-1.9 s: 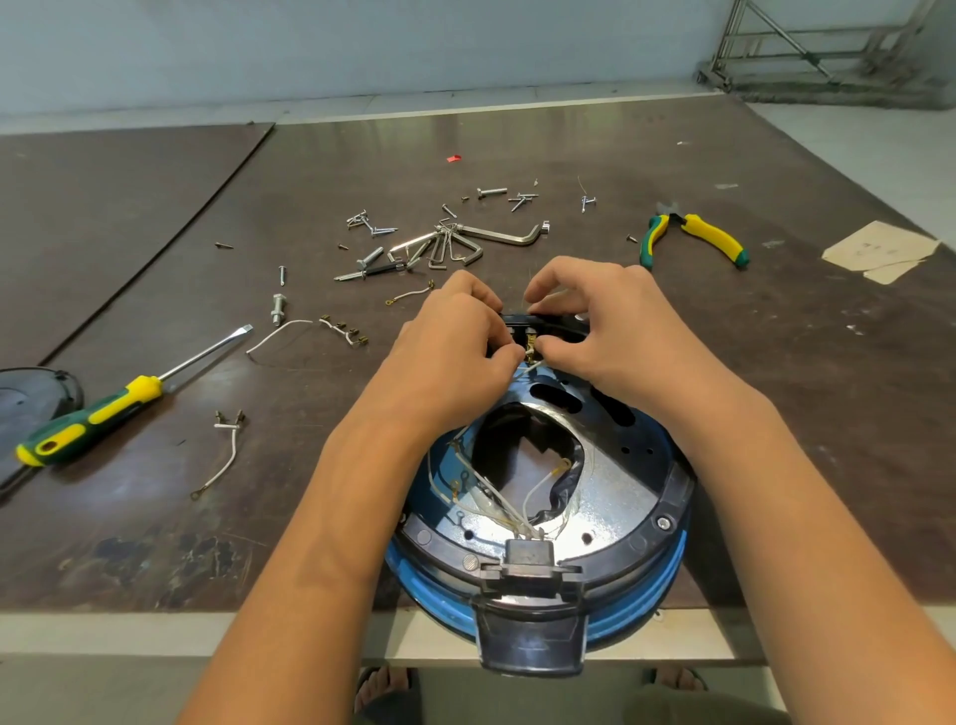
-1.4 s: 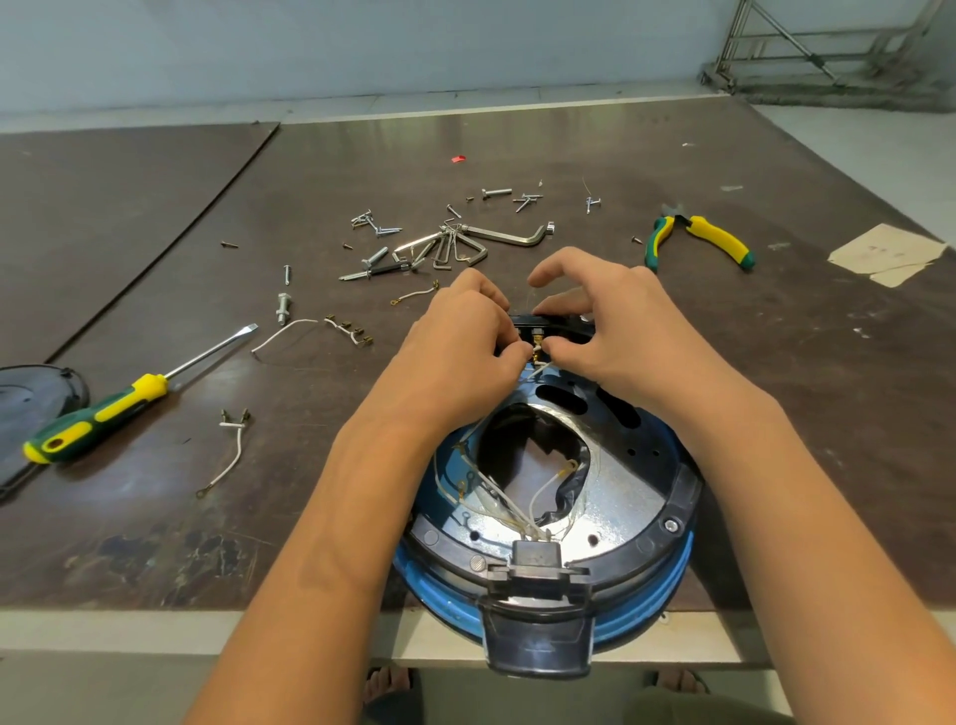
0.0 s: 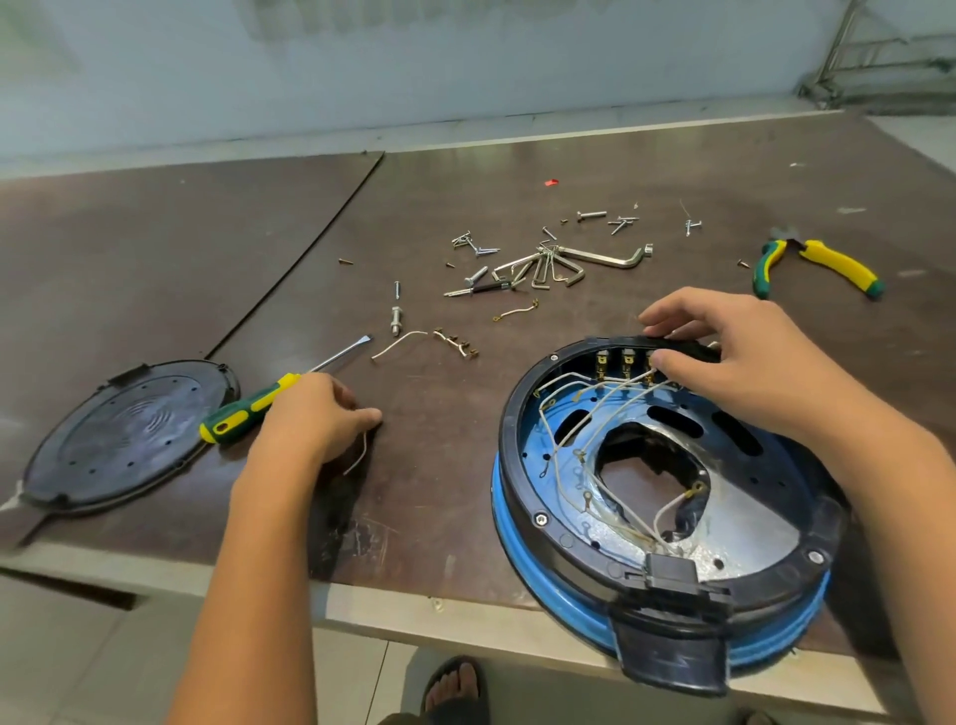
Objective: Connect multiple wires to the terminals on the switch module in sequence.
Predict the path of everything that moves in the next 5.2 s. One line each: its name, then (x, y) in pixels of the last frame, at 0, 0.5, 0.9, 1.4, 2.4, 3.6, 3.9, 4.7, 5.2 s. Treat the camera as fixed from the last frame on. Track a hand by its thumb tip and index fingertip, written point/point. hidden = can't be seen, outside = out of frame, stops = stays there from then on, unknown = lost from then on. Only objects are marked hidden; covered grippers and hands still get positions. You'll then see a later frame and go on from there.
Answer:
round blue and black cooker lid assembly with switch terminals: (663, 505) (660, 503) (657, 504) (657, 504) (655, 497) (666, 518) stops
white wire with two brass connectors and a ring end: (360, 453) (433, 416) (532, 366) (510, 374) (466, 391) stops
short white wire with brass ends: (515, 311) (515, 311) (515, 311) (515, 311) hidden (631, 378) (635, 384) (636, 386) hidden
left hand: (377, 413)/(354, 408) (445, 375)/(441, 360) (524, 338)/(522, 314) (469, 364)/(462, 347) (526, 327)/(527, 305) (595, 378)/(626, 367) (597, 388)/(621, 372) (601, 390)/(629, 375) (608, 386)/(628, 358)
right hand: (652, 359)/(637, 328) (651, 359)/(638, 334) (654, 359)/(640, 339) (654, 360)/(640, 337) (656, 363)/(644, 334) (651, 389)/(639, 350) (648, 389)/(635, 352) (637, 394)/(625, 350) (649, 377)/(629, 347)

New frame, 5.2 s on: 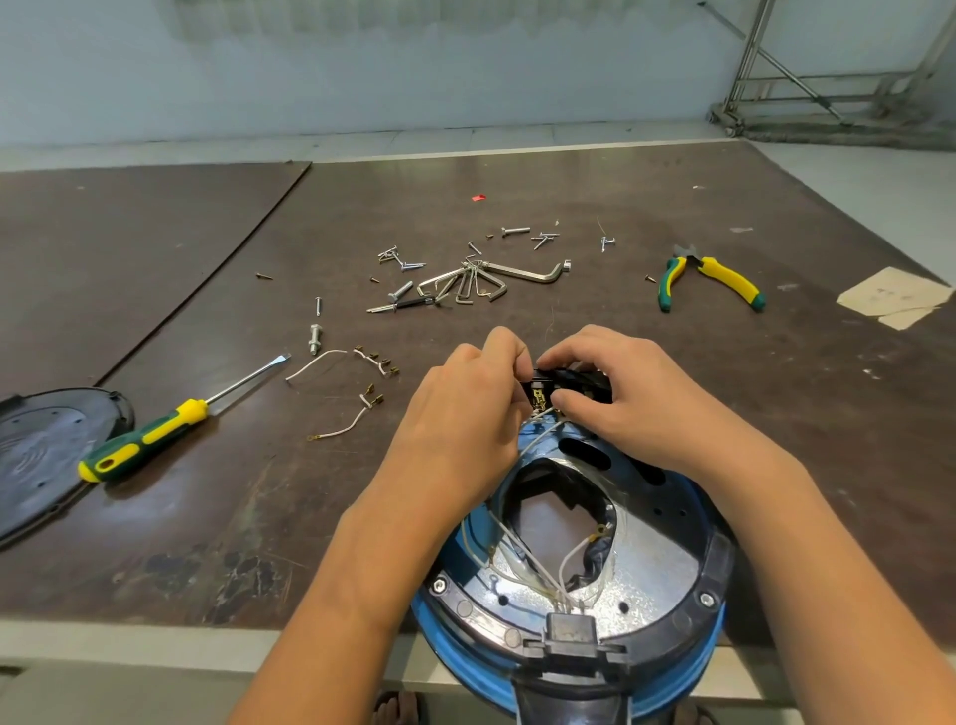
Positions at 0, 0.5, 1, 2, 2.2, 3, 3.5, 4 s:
round blue and black cooker lid assembly with switch terminals: (568, 537) (570, 535) (568, 535) (566, 534) (566, 532) (483, 517) (504, 518) (515, 521)
short white wire with brass ends: hidden hidden hidden hidden (511, 398) (440, 390) (453, 387) hidden
left hand: (513, 403)/(527, 377) (507, 403)/(526, 374) (507, 400)/(526, 371) (519, 395)/(524, 364) (531, 407)/(527, 357) (473, 429)/(459, 351) (496, 422)/(461, 360) (466, 382)/(449, 416)
right hand: (553, 392)/(535, 364) (548, 389)/(529, 360) (538, 394)/(522, 358) (540, 388)/(528, 361) (550, 383)/(533, 354) (657, 368)/(635, 343) (579, 383)/(572, 373) (581, 384)/(576, 384)

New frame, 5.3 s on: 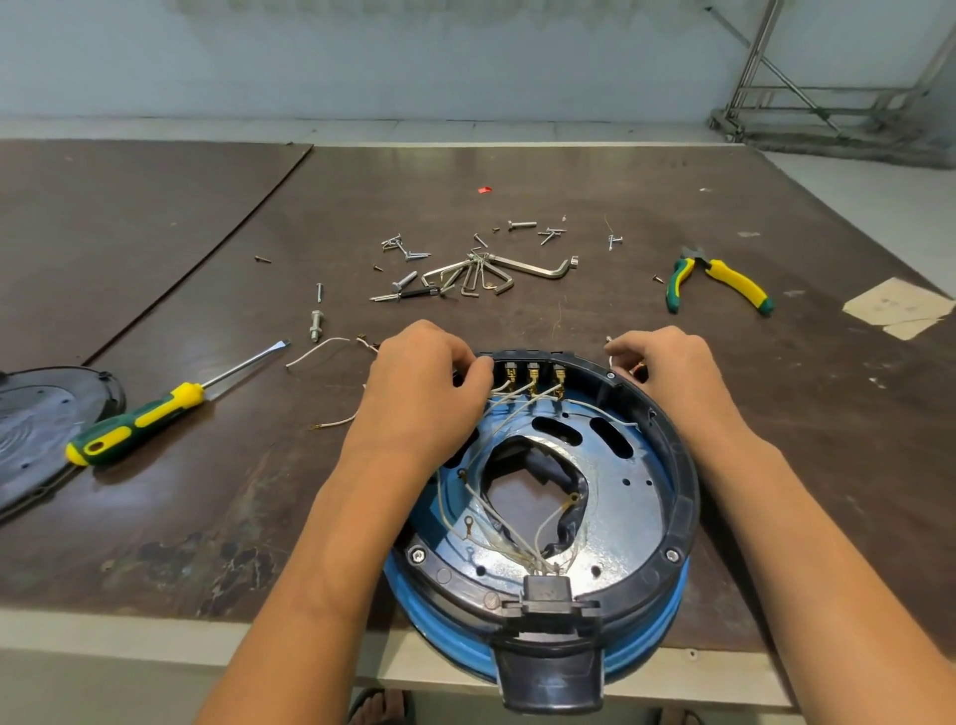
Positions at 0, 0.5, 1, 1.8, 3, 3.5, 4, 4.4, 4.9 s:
left hand: (483, 349)/(473, 388) (530, 349)/(528, 317) (489, 376)/(479, 387) (490, 379)/(489, 387) (487, 372)/(484, 380) (492, 368)/(478, 376) (498, 362)/(487, 369) (536, 426)/(540, 418) (545, 425)/(555, 407)
right hand: (615, 371)/(603, 348) (567, 336)/(563, 314) (521, 373)/(500, 337) (515, 376)/(496, 344) (535, 394)/(497, 345) (584, 400)/(503, 347) (575, 382)/(546, 365) (560, 435)/(544, 428) (566, 421)/(557, 423)

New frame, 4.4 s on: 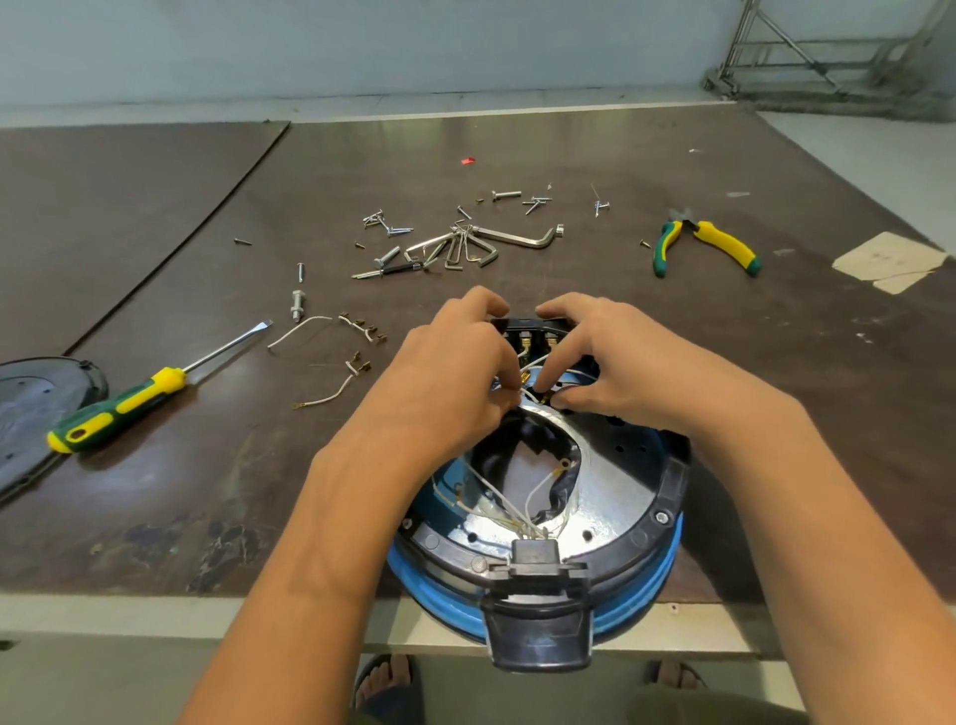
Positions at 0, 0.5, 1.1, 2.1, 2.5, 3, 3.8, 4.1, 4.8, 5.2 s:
left hand: (517, 393)/(521, 386) (526, 393)/(537, 375) (524, 381)/(514, 378) (525, 373)/(516, 362) (525, 369)/(514, 356) (519, 368)/(510, 356) (514, 367)/(504, 358) (517, 365)/(508, 353) (525, 362)/(511, 351) (528, 355)/(504, 352)
right hand: (542, 402)/(526, 395) (548, 388)/(538, 389) (544, 387)/(555, 331) (564, 360)/(535, 312) (562, 356)/(533, 311) (564, 354)/(536, 306) (572, 358)/(555, 359) (572, 359)/(555, 359) (571, 356)/(553, 359) (564, 349)/(554, 353)

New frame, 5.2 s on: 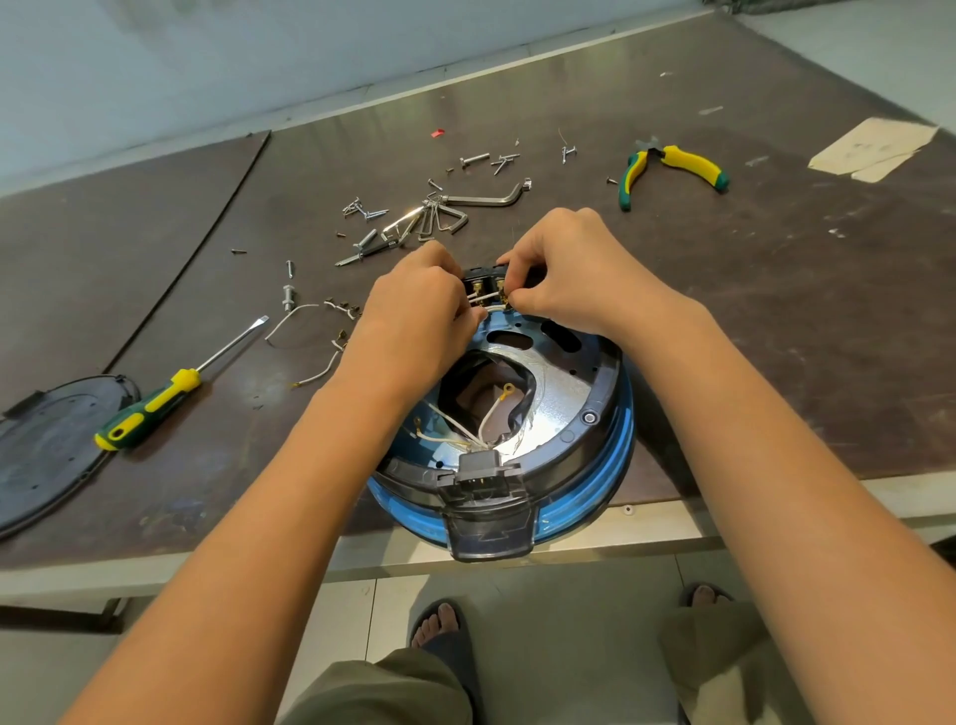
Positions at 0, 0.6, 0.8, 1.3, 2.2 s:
left hand: (480, 304)/(461, 307) (486, 313)/(464, 315) (487, 319)/(466, 318) (484, 310)/(460, 314) (486, 301)/(482, 225)
right hand: (514, 293)/(503, 298) (507, 299)/(487, 256) (507, 297)/(488, 253) (508, 299)/(487, 257) (513, 294)/(491, 248)

